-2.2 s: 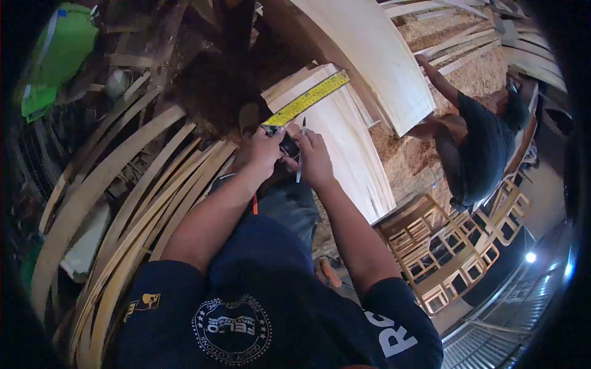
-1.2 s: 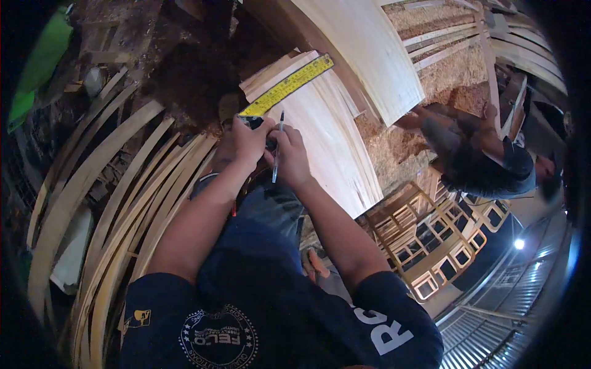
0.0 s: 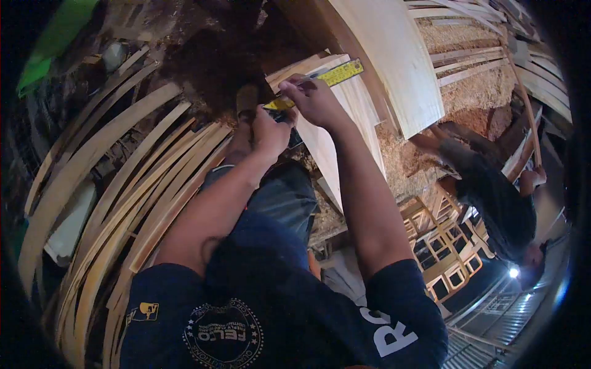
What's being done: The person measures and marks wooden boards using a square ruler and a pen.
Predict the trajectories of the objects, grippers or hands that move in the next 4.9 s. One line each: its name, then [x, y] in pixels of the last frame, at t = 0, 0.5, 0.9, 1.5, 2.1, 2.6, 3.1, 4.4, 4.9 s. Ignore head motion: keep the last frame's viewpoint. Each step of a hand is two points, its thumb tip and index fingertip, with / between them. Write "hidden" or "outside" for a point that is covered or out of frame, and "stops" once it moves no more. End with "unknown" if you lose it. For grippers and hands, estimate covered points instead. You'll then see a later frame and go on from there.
yellow try square ruler: [323, 80] [306, 89] [325, 79] [320, 84] [298, 37] [370, 30] outside stops
pen: [312, 76] [372, 50] [304, 82] [277, 88] hidden hidden [432, 244] [456, 142] [174, 31]
short pinkish wooden board: [331, 143] [331, 143] [331, 143] [331, 143] [331, 143] [331, 143] [376, 182] [332, 122] [50, 64]
left hand: [294, 115]/[274, 109] [292, 117]/[272, 107] [293, 118]/[273, 108] [293, 120]/[275, 111] [264, 69]/[257, 61] [372, 20]/[363, 20] [313, 102]/[307, 76] [100, 225]/[129, 152] [25, 115]/[31, 111]
right hand: [285, 85]/[286, 87] [349, 52]/[351, 57] [296, 83]/[299, 82] [278, 94]/[284, 89] [472, 356]/[469, 347] outside [426, 240]/[418, 237] [425, 127]/[423, 120] [165, 60]/[184, 58]

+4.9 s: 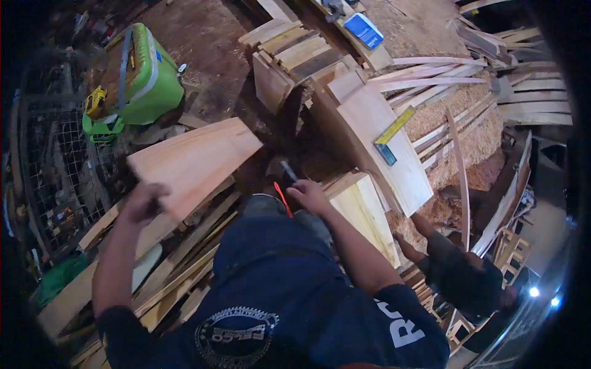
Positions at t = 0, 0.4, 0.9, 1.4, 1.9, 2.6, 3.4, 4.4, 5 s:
yellow try square ruler: [392, 130] [392, 130] [392, 130] [392, 130] [392, 130] [392, 130] [368, 90] [337, 66] [337, 66]
pen: [289, 172] [367, 221] [363, 241] [359, 240] [365, 243] [377, 280] [361, 252] [357, 254] [336, 273]
short pinkish wooden board: [197, 164] [223, 121] [249, 95] [268, 76] stops
long pale curved wooden board: [386, 148] [386, 148] [386, 148] [386, 148] [386, 148] [386, 148] [386, 148] [409, 142] [410, 161]
left hand: [164, 191]/[164, 188] [216, 127]/[217, 127] [251, 93]/[250, 94] [277, 85]/[267, 80] [336, 158]/[334, 153] [357, 182]/[360, 172] [363, 122]/[371, 120] [364, 97]/[372, 81] [404, 136]/[401, 122]
right hand: [289, 191]/[294, 188] [357, 228]/[360, 232] [354, 246]/[357, 251] [351, 245]/[353, 251] [361, 247]/[357, 251] [371, 281]/[365, 283] [355, 257]/[348, 259] [349, 256]/[343, 260] [332, 273]/[321, 276]

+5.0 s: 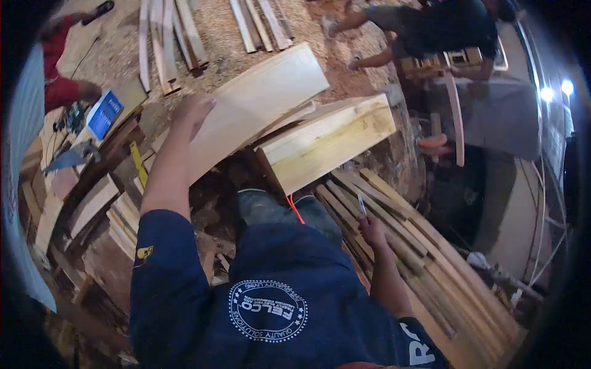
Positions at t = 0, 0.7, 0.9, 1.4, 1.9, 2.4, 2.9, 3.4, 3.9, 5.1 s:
pen: [363, 208] [372, 183] [385, 171] [391, 170] [382, 165] [380, 184] [380, 179] [384, 178] [378, 179] [397, 77]
long pale curved wooden board: [248, 103] [326, 115] [360, 124] [363, 130] [346, 140] [355, 139] [370, 131] [370, 131] [370, 131] [375, 103]
left hand: [214, 102]/[197, 99] [314, 118]/[283, 120] [364, 131]/[340, 129] [333, 160]/[325, 149] [297, 170]/[296, 160] [312, 167]/[307, 153] [176, 164]/[158, 148] [119, 170]/[118, 169] [244, 177]/[234, 176] [276, 145]/[261, 131]
right hand: [361, 216]/[361, 222] [372, 192]/[370, 196] [387, 178]/[385, 183] [391, 178]/[389, 182] [382, 175]/[381, 181] [381, 193]/[379, 198] [380, 189]/[379, 191] [386, 188]/[382, 191] [379, 188]/[377, 192] [390, 91]/[388, 86]

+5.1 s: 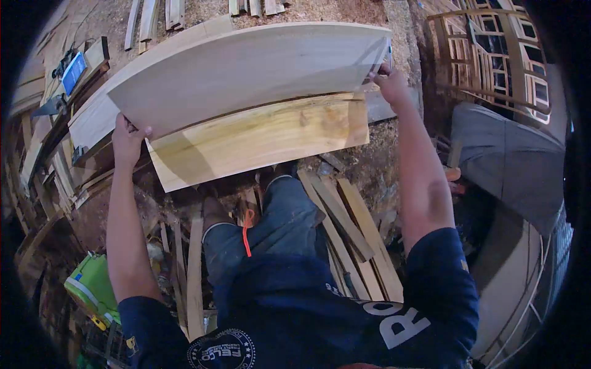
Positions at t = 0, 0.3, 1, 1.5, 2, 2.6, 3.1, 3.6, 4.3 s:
pen: [388, 55] [393, 69] [298, 158] [181, 158] [170, 156] [176, 154] [172, 155] stops
long pale curved wooden board: [251, 74] [260, 81] [145, 157] [82, 201] [77, 200] [87, 194] [83, 199] [79, 204] [74, 204]
left hand: [148, 129]/[134, 111] [134, 132]/[118, 117] [126, 151]/[119, 138] [119, 156]/[117, 140] [121, 156]/[118, 139] [125, 153]/[123, 137] [123, 156]/[121, 141] stops
right hand: [369, 76]/[370, 68] [376, 82]/[378, 75] [268, 155]/[267, 163] [150, 155]/[158, 149] [153, 155]/[152, 144] [158, 153]/[158, 144] [154, 152]/[154, 142] stops

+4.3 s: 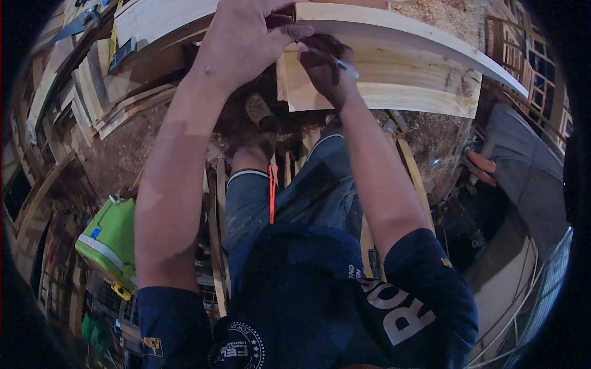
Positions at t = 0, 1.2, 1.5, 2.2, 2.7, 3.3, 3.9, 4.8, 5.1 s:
pen: [333, 61] [488, 125] [487, 94] hidden hidden [479, 94] [491, 101] stops
long pale curved wooden board: [406, 42] [416, 57] [403, 60] [390, 69] [393, 69] [403, 63] [416, 54] [416, 43] [416, 43]
left hand: [311, 29]/[310, 5] [471, 66]/[467, 44] [471, 67]/[467, 48] [465, 66]/[462, 49] [477, 69]/[477, 52] [467, 69]/[467, 50] [465, 62]/[464, 45] [468, 65]/[468, 51] [467, 63]/[468, 49]
right hand: [300, 46]/[301, 40] [488, 109]/[487, 103] [488, 82]/[485, 78] [481, 79]/[474, 72] [476, 82]/[472, 77] [482, 80]/[478, 74] [489, 90]/[487, 86] stops

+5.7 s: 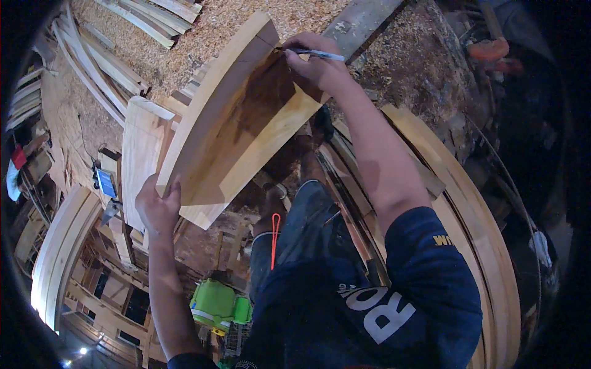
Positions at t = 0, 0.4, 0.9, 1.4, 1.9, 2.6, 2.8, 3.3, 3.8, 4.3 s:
yellow try square ruler: [131, 235] [131, 235] [131, 235] [131, 235] [131, 235] [123, 234] [128, 234] [122, 220] [254, 85] [275, 70]
pen: [312, 53] [311, 53] [337, 48] [282, 51] [125, 117] [162, 205] [160, 204] [235, 182] [374, 162] [399, 117]
long pale curved wooden board: [221, 103] [221, 103] [222, 105] [203, 140] [143, 162] [144, 153] stops
left hand: [173, 179]/[163, 173] [174, 179]/[163, 174] [176, 180]/[163, 174] [144, 226]/[135, 223] [116, 215]/[110, 208] [140, 233]/[146, 234] [143, 230]/[146, 229] [146, 235]/[145, 234] [223, 84]/[207, 68] [243, 56]/[227, 43]
right hand: [287, 55]/[285, 45] [287, 55]/[285, 45] [297, 44]/[296, 34] [239, 63]/[244, 39] [120, 129]/[128, 107] [155, 202]/[150, 186] [155, 203]/[148, 186] [216, 180]/[220, 164] [354, 149]/[357, 136] [373, 96]/[365, 87]

